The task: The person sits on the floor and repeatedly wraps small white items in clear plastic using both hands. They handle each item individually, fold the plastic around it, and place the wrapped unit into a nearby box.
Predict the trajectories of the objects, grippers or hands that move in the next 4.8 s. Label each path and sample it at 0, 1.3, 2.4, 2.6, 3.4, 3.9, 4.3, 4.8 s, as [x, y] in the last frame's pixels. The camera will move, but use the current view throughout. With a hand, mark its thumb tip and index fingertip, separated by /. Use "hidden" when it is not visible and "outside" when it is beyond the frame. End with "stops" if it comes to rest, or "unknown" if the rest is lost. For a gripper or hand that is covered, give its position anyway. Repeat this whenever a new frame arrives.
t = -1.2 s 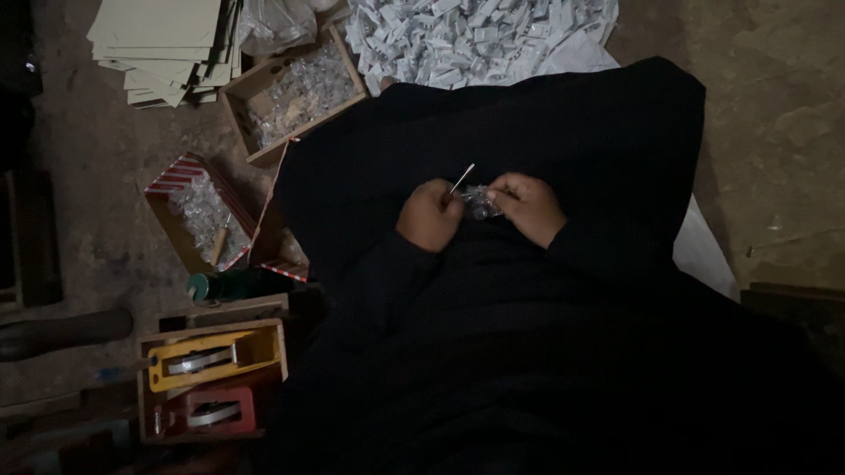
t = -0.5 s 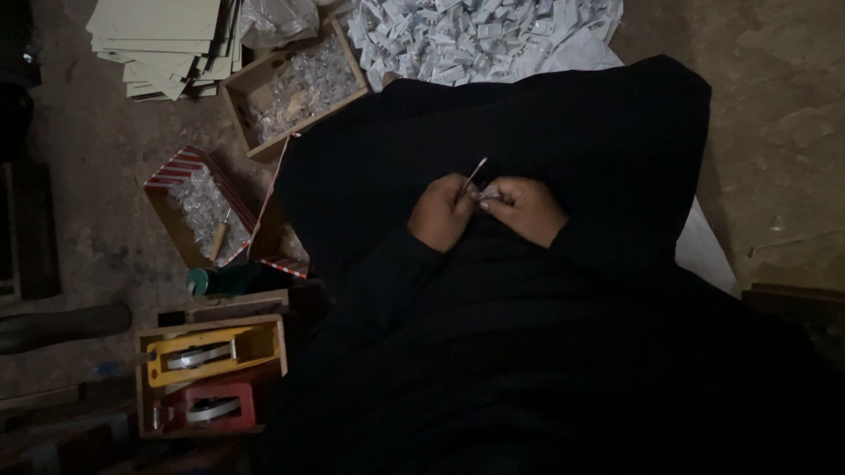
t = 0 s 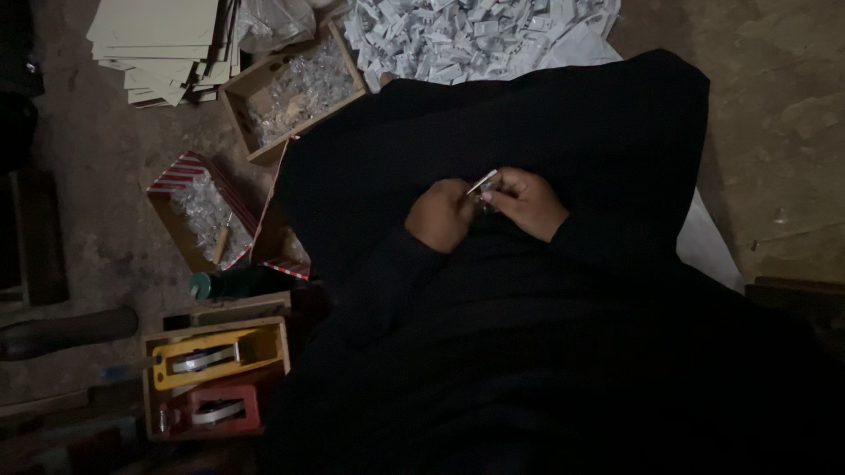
thin metal tool: [481, 183] [458, 167] [471, 156] [471, 147] [467, 158] [476, 163] [485, 168] [490, 187]
bunch of clear plastic wrappers: [481, 205] [479, 201] [477, 194] [476, 198] [485, 207] [489, 205] [492, 204] [498, 207]
left hand: [470, 201]/[470, 200] [459, 189]/[463, 187] [463, 173]/[463, 164] [460, 166]/[464, 163] [476, 187]/[479, 174] [478, 188]/[483, 170] [475, 185]/[484, 166] [481, 202]/[479, 196]
right hand: [484, 195]/[479, 196] [504, 186]/[500, 182] [506, 224]/[483, 226] [502, 236]/[479, 235] [490, 191]/[488, 189] [489, 191]/[484, 189] [505, 166]/[499, 170] [500, 178]/[494, 178]

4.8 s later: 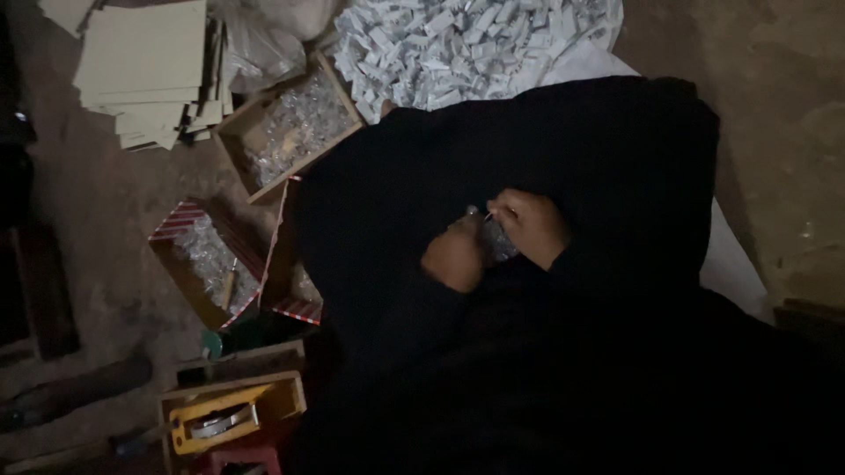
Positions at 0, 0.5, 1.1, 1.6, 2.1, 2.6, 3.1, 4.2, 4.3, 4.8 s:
thin metal tool: [486, 218] [488, 209] [483, 213] [418, 184] [464, 199] [462, 199] [466, 201] [475, 202] [491, 206] [457, 207]
bunch of clear plastic wrappers: [494, 240] [494, 237] [490, 241] [469, 243] [486, 234] [486, 231] [489, 227] [488, 230] [489, 235] [482, 236]
left hand: [478, 233]/[476, 227] [481, 222]/[474, 216] [477, 226]/[468, 227] [423, 194]/[421, 194] [470, 217]/[473, 219] [473, 219]/[473, 218] [467, 221]/[473, 218] [475, 218]/[478, 207] [477, 217]/[480, 214] [456, 224]/[449, 223]
right hand: [495, 209]/[489, 209] [488, 214]/[487, 222] [485, 230]/[492, 237] [481, 254]/[485, 260] [490, 226]/[490, 227] [488, 222]/[486, 220] [484, 218]/[483, 219] [487, 209]/[483, 225] [486, 213]/[481, 228] [506, 186]/[503, 208]

